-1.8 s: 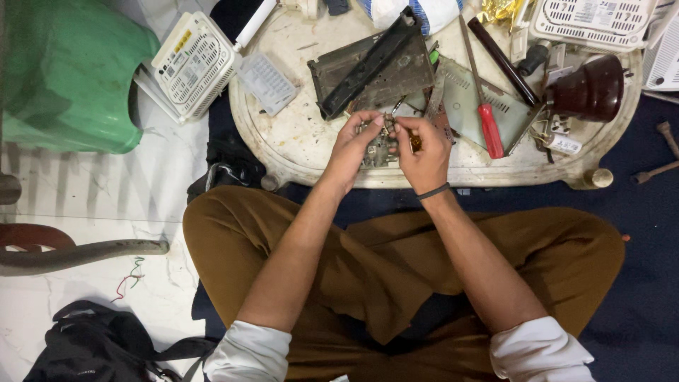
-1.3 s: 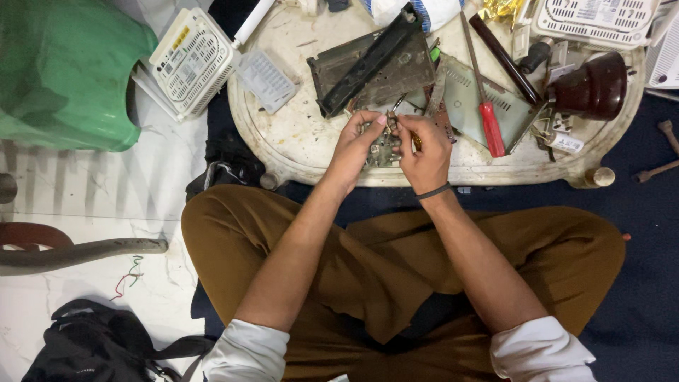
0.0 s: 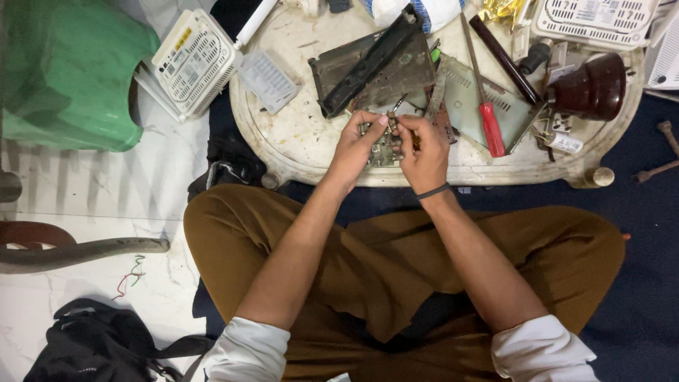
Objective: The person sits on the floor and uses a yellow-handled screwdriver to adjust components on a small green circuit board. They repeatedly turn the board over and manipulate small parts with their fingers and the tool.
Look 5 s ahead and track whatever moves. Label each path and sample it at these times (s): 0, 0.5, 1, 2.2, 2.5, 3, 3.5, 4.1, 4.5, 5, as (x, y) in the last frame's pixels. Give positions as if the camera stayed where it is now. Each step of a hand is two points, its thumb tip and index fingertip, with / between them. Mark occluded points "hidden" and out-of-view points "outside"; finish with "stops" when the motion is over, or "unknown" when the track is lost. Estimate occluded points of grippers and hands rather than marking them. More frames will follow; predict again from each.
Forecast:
left hand: (382, 120)/(384, 125) (387, 121)/(387, 125) (388, 124)/(387, 127) (389, 123)/(387, 124) (387, 123)/(387, 127) (389, 124)/(383, 124) (379, 122)/(379, 128) (379, 121)/(379, 116) (385, 124)/(369, 101) (391, 133)/(376, 115)

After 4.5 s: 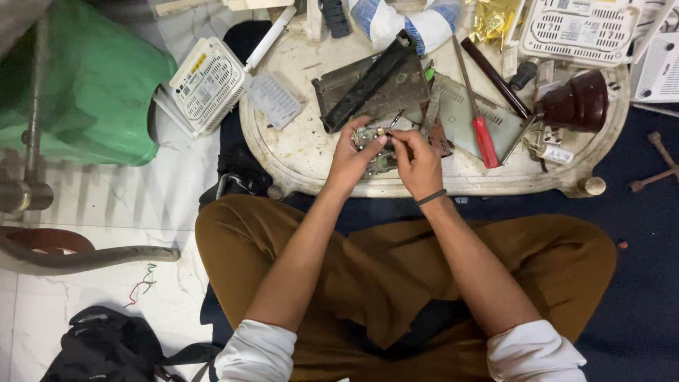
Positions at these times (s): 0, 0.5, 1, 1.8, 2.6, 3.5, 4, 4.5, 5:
yellow-handled screwdriver: (410, 151) (407, 157) (404, 162) (412, 158) hidden (409, 166) (414, 168) stops
left hand: (383, 138)/(369, 118) (389, 148)/(375, 131) (382, 149)/(378, 131) (383, 151)/(376, 136) (377, 146)/(372, 131) (379, 147)/(374, 134) stops
right hand: (396, 140)/(395, 134) (394, 145)/(394, 140) (391, 147)/(394, 141) (404, 141)/(405, 136) (381, 149)/(389, 142) (386, 149)/(389, 143) (387, 150)/(391, 149) stops

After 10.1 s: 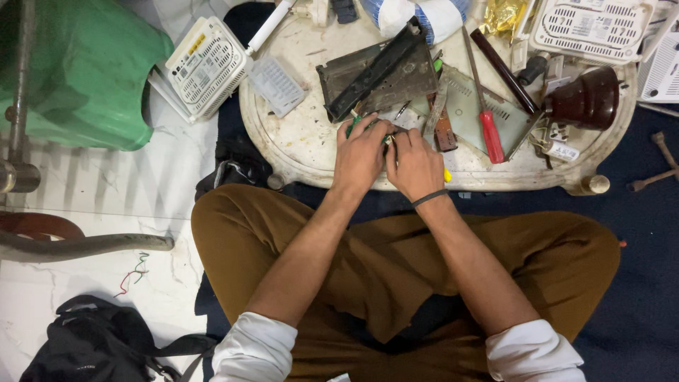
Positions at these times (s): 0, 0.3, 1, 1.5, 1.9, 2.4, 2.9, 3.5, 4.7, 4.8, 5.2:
small green circuit board: (378, 136) (378, 135) (380, 136) (383, 137) (382, 137) (380, 134) (384, 143) (383, 141) (386, 137) (392, 128) (393, 123)
yellow-handled screwdriver: (422, 161) (423, 162) (422, 162) (421, 162) (420, 163) (415, 148) (422, 146) (416, 151) (420, 151) (425, 147) (428, 144)
left hand: (380, 143)/(391, 130) (379, 144)/(389, 129) (383, 146)/(390, 130) (384, 144)/(387, 128) (385, 142)/(385, 126) (391, 137)/(387, 114) (391, 134)/(387, 117) (394, 139)/(385, 118) (368, 118)/(372, 112) (365, 119)/(374, 119) (376, 134)/(375, 118)
right hand: (390, 146)/(398, 143) (390, 146)/(400, 144) (392, 147)/(399, 146) (391, 146)/(398, 144) (392, 143)/(401, 143) (400, 135)/(407, 130) (404, 131)/(408, 119) (403, 135)/(401, 125) (400, 148)/(403, 127) (408, 147)/(411, 127) (410, 137)/(407, 129)

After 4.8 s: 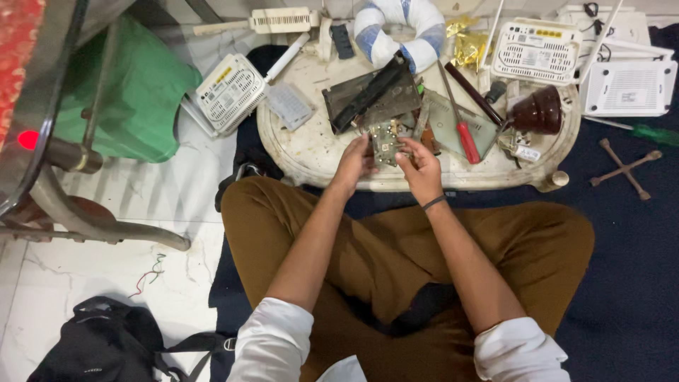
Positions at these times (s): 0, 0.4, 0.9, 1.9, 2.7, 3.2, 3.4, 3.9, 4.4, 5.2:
small green circuit board: (385, 143) (386, 140) (397, 131) (394, 146) (399, 151) (395, 149) stops
yellow-handled screwdriver: (412, 158) (415, 156) (416, 155) (416, 165) (425, 167) (425, 164) (421, 168) (414, 170) (408, 170) (405, 167)
left hand: (363, 136)/(370, 136) (372, 148)/(371, 136) (383, 135)/(381, 124) (376, 146)/(383, 137) (386, 158)/(391, 151) (387, 156)/(391, 151) (387, 156)/(389, 152) (386, 160)/(388, 156) (390, 161)/(390, 156) (388, 158)/(387, 149)
right hand: (398, 158)/(400, 142) (400, 150)/(398, 144) (405, 144)/(407, 138) (404, 154)/(404, 147) (411, 162)/(417, 155) (411, 156)/(413, 151) (413, 157)/(411, 146) (399, 162)/(403, 154) (397, 162)/(400, 158) (396, 160)/(398, 156)

